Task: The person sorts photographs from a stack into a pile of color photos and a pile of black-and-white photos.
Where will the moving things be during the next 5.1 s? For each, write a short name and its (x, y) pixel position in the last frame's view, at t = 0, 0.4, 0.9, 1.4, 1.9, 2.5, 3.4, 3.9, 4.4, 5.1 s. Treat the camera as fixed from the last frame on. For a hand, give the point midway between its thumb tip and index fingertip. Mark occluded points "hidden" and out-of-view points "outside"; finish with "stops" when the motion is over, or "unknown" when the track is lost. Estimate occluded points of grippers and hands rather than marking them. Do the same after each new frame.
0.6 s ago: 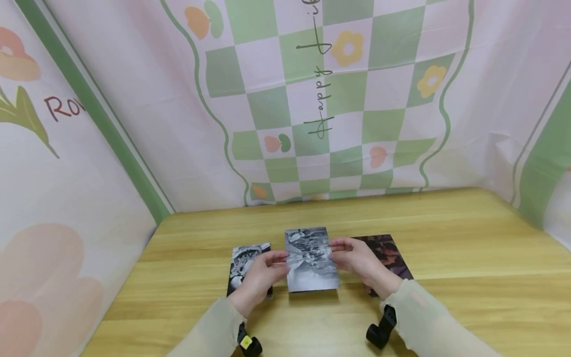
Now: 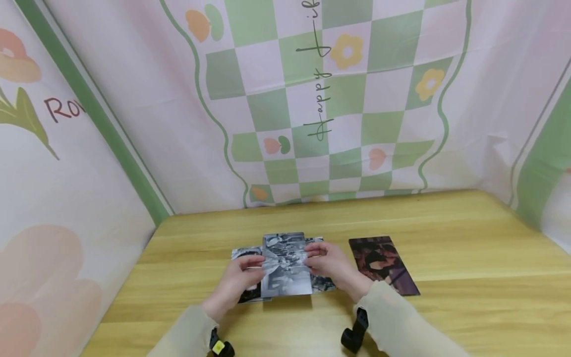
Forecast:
black-and-white group photo: (285, 264) (261, 267) (250, 272) (248, 275) (248, 276) (246, 271) stops
left hand: (277, 265) (254, 269) (244, 275) (242, 279) (242, 281) (243, 273) (275, 262) (293, 260) (302, 263) (305, 267)
right hand: (315, 255) (292, 260) (281, 267) (279, 269) (279, 269) (284, 259) (312, 248) (325, 245) (335, 247) (340, 255)

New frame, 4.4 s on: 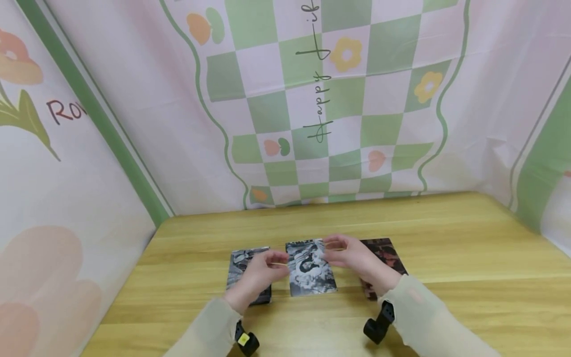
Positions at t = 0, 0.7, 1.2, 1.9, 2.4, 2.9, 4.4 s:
black-and-white portrait photo: (310, 267) (310, 267) (310, 267) (310, 266) (307, 261) (298, 262) (250, 275)
left hand: (302, 264) (305, 268) (307, 270) (305, 267) (300, 267) (289, 265) (243, 280)
right hand: (335, 248) (340, 257) (338, 260) (338, 258) (339, 256) (330, 258) (282, 273)

